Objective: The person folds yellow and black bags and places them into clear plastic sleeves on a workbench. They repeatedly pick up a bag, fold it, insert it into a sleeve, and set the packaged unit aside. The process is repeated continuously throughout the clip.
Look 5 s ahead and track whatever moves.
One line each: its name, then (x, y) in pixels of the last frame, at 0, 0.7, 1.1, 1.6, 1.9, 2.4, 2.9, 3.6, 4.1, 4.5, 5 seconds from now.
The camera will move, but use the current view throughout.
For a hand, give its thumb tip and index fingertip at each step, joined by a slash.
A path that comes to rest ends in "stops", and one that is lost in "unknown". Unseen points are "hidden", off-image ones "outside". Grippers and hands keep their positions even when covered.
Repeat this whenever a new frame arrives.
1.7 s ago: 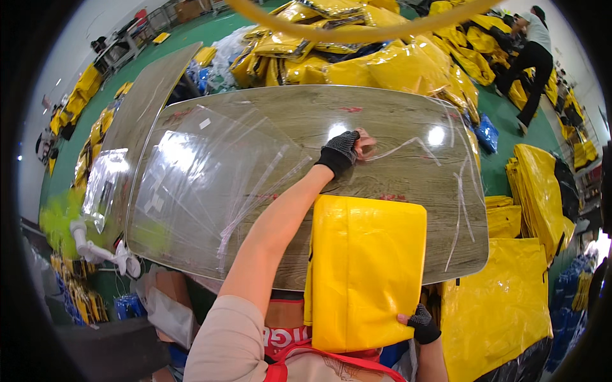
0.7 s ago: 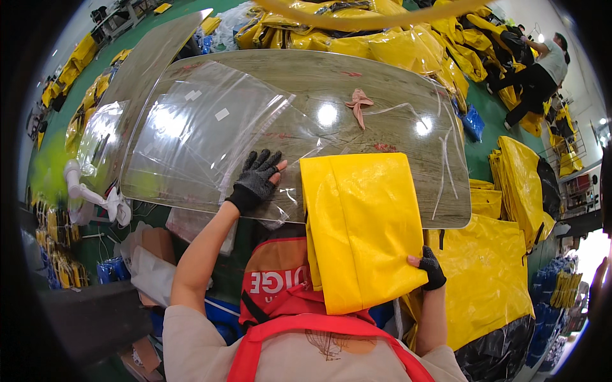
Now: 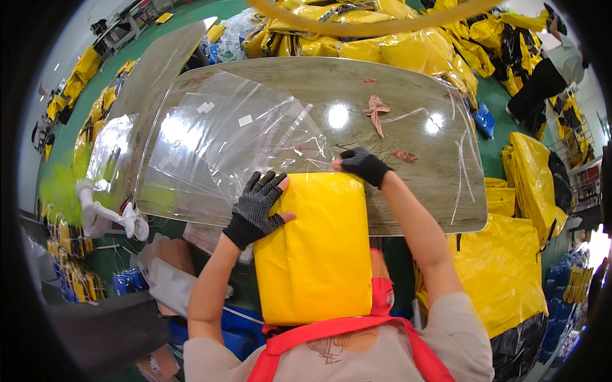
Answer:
folded yellow bag: (314, 248) (313, 247) (311, 250) (302, 249) (305, 250) (318, 262) (328, 264) (350, 266) (327, 266) (336, 259) (341, 252)
clear plastic sleeve: (282, 153) (309, 147) (296, 142) (294, 139) (298, 152) (321, 180) (331, 202) (352, 230) (328, 243) (337, 244) (343, 236)
left hand: (287, 212)/(284, 181) (291, 221)/(287, 189) (292, 226)/(289, 195) (292, 223)/(285, 191) (298, 226)/(294, 206) (285, 269)/(281, 243) (285, 249)/(288, 229) (307, 263)/(307, 244) (285, 224)/(290, 214) (297, 304)/(296, 276) (299, 288)/(296, 257)
right hand: (337, 158)/(341, 166) (358, 191)/(361, 199) (373, 215)/(374, 221) (347, 200)/(352, 207) (352, 191)/(352, 189) (360, 265)/(352, 254) (386, 245)/(370, 243) (393, 252)/(379, 240) (375, 253)/(371, 250) (382, 302)/(375, 273) (383, 273)/(379, 254)

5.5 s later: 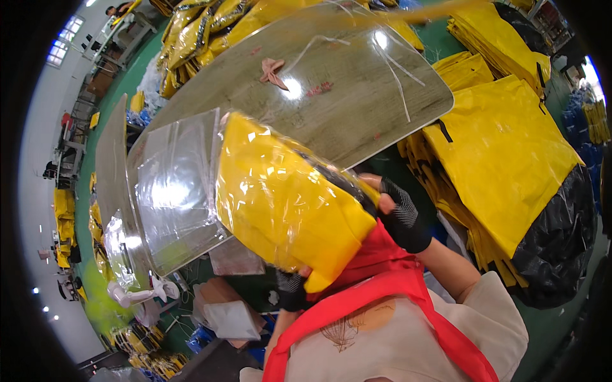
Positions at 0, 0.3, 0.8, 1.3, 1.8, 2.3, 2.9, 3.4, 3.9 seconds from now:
folded yellow bag: (292, 202) (269, 177) (235, 169) (287, 140) (287, 146) (293, 133) (226, 167) (320, 199) (323, 198)
clear plastic sleeve: (282, 194) (262, 175) (230, 169) (282, 138) (284, 145) (293, 133) (224, 160) (314, 187) (318, 188)
left hand: (310, 267)/(297, 248) (332, 242)/(320, 225) (362, 175)/(340, 122) (329, 204)/(314, 183) (345, 210)/(341, 200) (263, 182)/(207, 111) (93, 235)/(115, 194) (214, 139)/(236, 143) (236, 143)/(249, 143)
right hand: (364, 211)/(363, 185) (333, 175)/(347, 128) (338, 171)/(347, 135) (368, 121)/(344, 118) (341, 159)/(344, 143) (360, 144)/(361, 47) (400, 5)/(367, 2) (318, 78)/(316, 82) (244, 141)/(245, 136)

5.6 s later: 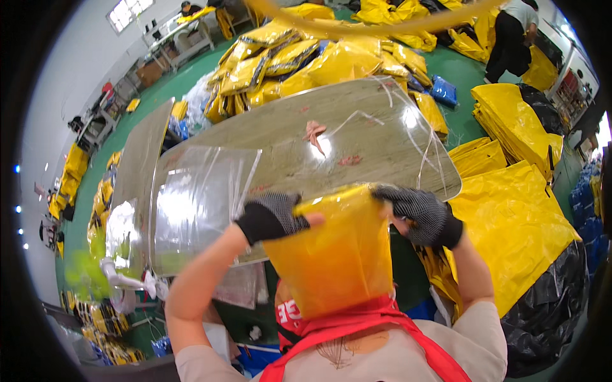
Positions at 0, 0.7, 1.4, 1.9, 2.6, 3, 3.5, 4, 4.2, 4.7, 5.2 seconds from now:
folded yellow bag: (335, 250) outside hidden hidden hidden hidden hidden hidden hidden hidden hidden
clear plastic sleeve: (335, 246) outside hidden hidden hidden hidden hidden hidden hidden hidden hidden
yellow and black bag: (516, 234) (507, 255) (387, 172) (304, 208) (304, 182) (307, 178) (289, 153) (298, 208) (300, 217) (305, 203) (330, 196)
left hand: (324, 223)/(299, 208) (206, 43)/(200, 27) (208, 129)/(251, 141) (191, 220)/(174, 193) (222, 224)/(212, 206) (280, 203)/(273, 181) (311, 213)/(303, 183) (271, 244)/(259, 222) (257, 267)/(245, 245) (239, 200)/(227, 174) (304, 234)/(295, 206)
right hand: (401, 215)/(389, 208) (436, 223)/(445, 217) (272, 331)/(259, 318) (249, 329)/(241, 314) (399, 113)/(408, 98) (417, 87)/(423, 74) (305, 58)/(305, 52) (381, 203)/(367, 187) (380, 235)/(359, 222) (365, 205)/(355, 185) (390, 148)/(388, 125)

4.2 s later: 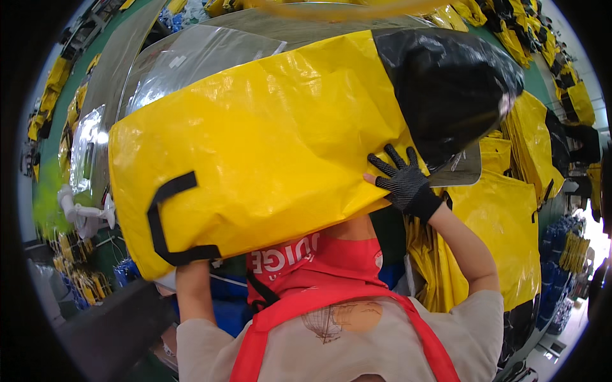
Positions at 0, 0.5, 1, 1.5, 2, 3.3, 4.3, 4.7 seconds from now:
yellow and black bag: (296, 148) (312, 134) (339, 136) (330, 167) (300, 161) (314, 155) (324, 143) (251, 138)
left hand: (230, 203)/(218, 172) (221, 115)/(211, 77) (297, 170)/(292, 132) (367, 162)/(383, 124) (290, 191)/(307, 185) (208, 162)/(194, 140) (399, 152)/(403, 122) (360, 181)/(368, 154)
right hand: (385, 195)/(368, 174) (392, 164)/(382, 132) (428, 102)/(432, 76) (413, 220)/(411, 212) (420, 134)/(420, 127) (414, 129)/(430, 117) (473, 164)/(474, 163) (301, 167)/(280, 138)

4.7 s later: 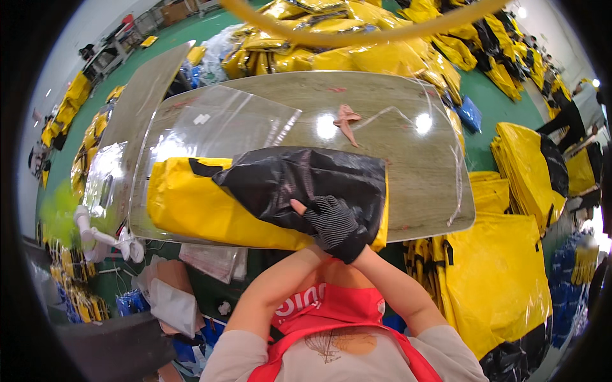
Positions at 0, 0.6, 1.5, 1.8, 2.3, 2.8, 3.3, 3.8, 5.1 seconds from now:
yellow and black bag: (268, 199) (264, 203) (276, 220) (339, 198) (347, 200) (353, 212) (351, 233) (335, 227) (371, 242)
clear plastic sleeve: hidden hidden hidden hidden hidden (211, 170) (211, 170) (211, 170) (260, 168)
left hand: (363, 236)/(369, 212) (281, 206)/(281, 175) (150, 235)/(159, 223) (372, 198)/(367, 180) (384, 206)/(386, 184) (383, 202)/(390, 175) (312, 182)/(322, 159) (363, 263)/(366, 230) (295, 214)/(298, 194)
right hand: (311, 225)/(294, 200) (313, 244)/(309, 209) (270, 222)/(274, 199) (273, 224)/(278, 201) (375, 245)/(387, 228) (404, 221)/(418, 203) (408, 256)/(413, 239) (373, 279)/(379, 260) (414, 274)/(409, 254)

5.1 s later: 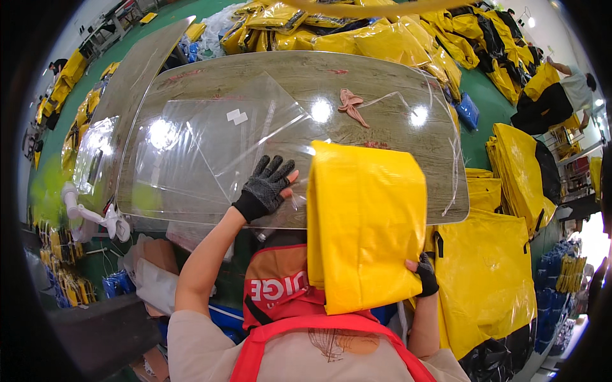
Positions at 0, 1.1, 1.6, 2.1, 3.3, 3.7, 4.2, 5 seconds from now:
yellow and black bag: (366, 227) (359, 236) (297, 246) (293, 248) (287, 242) (305, 249) (312, 255) (294, 258)
clear plastic sleeve: (258, 143) (265, 152) (260, 150) (272, 140) (282, 149) (305, 174) (312, 174) (297, 187)
left hand: (290, 194)/(295, 173) (280, 168)/(288, 159) (288, 219)/(289, 186) (282, 225)/(273, 189) (237, 191)/(227, 177) (263, 250)/(266, 231) (265, 241)/(276, 235) (253, 243)/(256, 223)
right hand: (408, 264)/(404, 243) (398, 269)/(393, 249) (330, 157)/(332, 163) (330, 162)/(327, 156) (334, 204)/(338, 198) (379, 230)/(355, 228) (366, 240)/(357, 228) (339, 271)/(332, 251)

